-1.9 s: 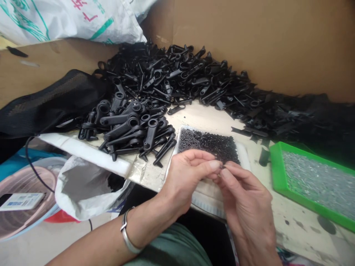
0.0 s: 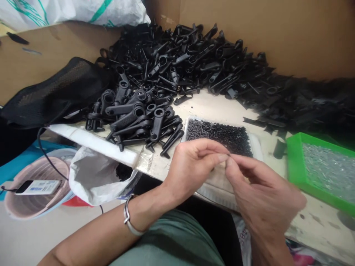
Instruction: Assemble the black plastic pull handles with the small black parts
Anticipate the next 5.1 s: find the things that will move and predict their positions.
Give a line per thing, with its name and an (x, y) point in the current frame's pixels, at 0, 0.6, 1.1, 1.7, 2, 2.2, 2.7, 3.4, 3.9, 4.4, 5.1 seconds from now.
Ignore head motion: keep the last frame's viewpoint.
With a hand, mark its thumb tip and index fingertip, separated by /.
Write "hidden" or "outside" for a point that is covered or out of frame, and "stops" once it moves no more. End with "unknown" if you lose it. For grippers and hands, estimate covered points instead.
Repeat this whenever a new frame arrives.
black plastic pull handle with ring end: (207, 168) (207, 168) (199, 171) (198, 171) (198, 170) (198, 170) (197, 170) (195, 168) (198, 166) (208, 162) (202, 178)
small black pin with spring: (229, 155) (222, 158) (213, 172) (209, 172) (208, 170) (208, 170) (208, 170) (208, 170) hidden hidden hidden
left hand: (231, 157)/(232, 155) (216, 158)/(217, 151) (190, 172)/(198, 168) (190, 174)/(198, 175) (188, 174)/(197, 175) (189, 173)/(197, 174) (191, 174)/(196, 175) (191, 172)/(196, 173) (193, 172)/(201, 170) (196, 173)/(204, 170) (193, 177)/(195, 179)
right hand: (231, 158)/(228, 158) (227, 162)/(225, 163) (219, 176)/(217, 181) (213, 178)/(212, 181) (210, 179)/(211, 182) (210, 179)/(212, 182) (212, 177)/(214, 178) (211, 174)/(212, 178) (214, 174)/(217, 178) (232, 173)/(231, 170) (222, 186)/(215, 178)

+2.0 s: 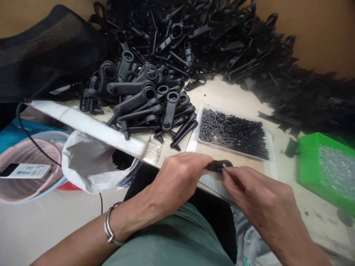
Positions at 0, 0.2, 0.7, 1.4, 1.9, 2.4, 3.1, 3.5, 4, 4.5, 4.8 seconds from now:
black plastic pull handle with ring end: (214, 166) (213, 165) (212, 165) (212, 164) (222, 163) (239, 160) (224, 176) (226, 178) (224, 177) (226, 176) (228, 179)
left hand: (203, 169)/(213, 171) (204, 168)/(213, 170) (206, 169)/(211, 171) (207, 168)/(212, 168) (213, 169)/(224, 168) (216, 170)/(226, 167) (210, 174)/(214, 176) (212, 174)/(216, 174) (211, 176)/(216, 177) (212, 177)/(217, 179) (213, 179)/(219, 181)
right hand: (228, 176)/(226, 178) (227, 176)/(227, 179) (230, 174)/(230, 175) (228, 170)/(226, 175) (232, 171)/(232, 174) (247, 170)/(244, 167) (241, 184)/(233, 176) (242, 189)/(233, 179) (240, 184)/(231, 175) (238, 187)/(231, 183) (239, 186)/(232, 192)

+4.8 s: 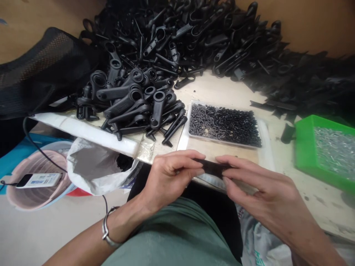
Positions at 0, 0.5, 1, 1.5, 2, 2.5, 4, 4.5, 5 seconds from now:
black plastic pull handle with ring end: (211, 168) (207, 165) (197, 152) (191, 154) (191, 154) (191, 154) (204, 156) (210, 163) (206, 162)
small black pin with spring: hidden hidden hidden hidden (240, 170) (238, 171) (233, 166) (224, 165) (218, 162)
left hand: (202, 170)/(206, 170) (196, 166)/(199, 164) (186, 153)/(192, 151) (220, 158)/(218, 169) (231, 166)/(235, 174) (230, 168)/(234, 176) (190, 159)/(197, 155) (206, 170)/(210, 161) (207, 168)/(211, 164)
right hand: (228, 175)/(221, 181) (227, 178)/(219, 176) (248, 160)/(242, 156) (246, 160)/(243, 160) (249, 172)/(247, 175) (246, 175)/(243, 173) (240, 170)/(237, 170) (231, 172)/(228, 168) (221, 172)/(220, 167)

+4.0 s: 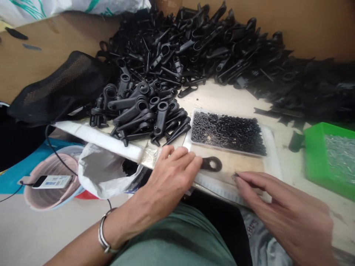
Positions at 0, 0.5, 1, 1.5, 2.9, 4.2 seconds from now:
black plastic pull handle with ring end: (204, 163) (211, 171) stops
small black pin with spring: (236, 174) (226, 173) (221, 170) (219, 169) hidden hidden
left hand: (192, 166)/(199, 162) (208, 177)/(212, 169) (209, 176)/(214, 171) (209, 175)/(213, 169) (208, 173)/(212, 172) (206, 173)/(214, 166)
right hand: (243, 179)/(240, 178) (234, 180)/(231, 177) (224, 180)/(223, 175) (218, 181)/(217, 177) (220, 171)/(224, 185) (219, 170)/(219, 155)

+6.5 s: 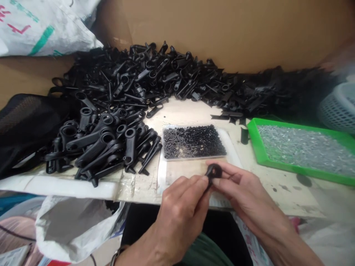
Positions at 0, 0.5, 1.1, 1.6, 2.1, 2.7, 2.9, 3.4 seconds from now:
black plastic pull handle with ring end: (211, 176) (247, 134) (225, 133) stops
flat black plastic cover piece: (244, 136) (244, 136) (244, 136) (244, 136) (244, 136) (243, 118) (251, 115) hidden
left hand: (208, 190)/(218, 184) (182, 188)/(191, 180) (168, 173)/(179, 165) (175, 166)/(180, 159) (173, 163)/(180, 159) stops
right hand: (207, 178)/(203, 167) (256, 127)/(240, 116) (251, 125)/(242, 127) (260, 150)/(244, 141) (278, 150)/(261, 140) (252, 113)/(245, 116) (254, 108)/(248, 110) (246, 127)/(248, 134)

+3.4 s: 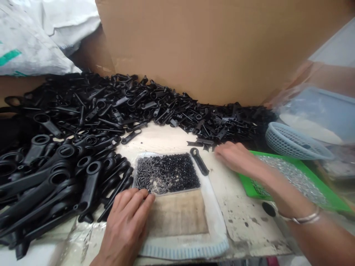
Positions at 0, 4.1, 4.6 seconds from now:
left hand: (142, 203)/(154, 198) (111, 210)/(117, 203) (98, 225)/(114, 215)
right hand: (217, 155)/(220, 161) (174, 208)/(170, 197) (171, 190)/(172, 188)

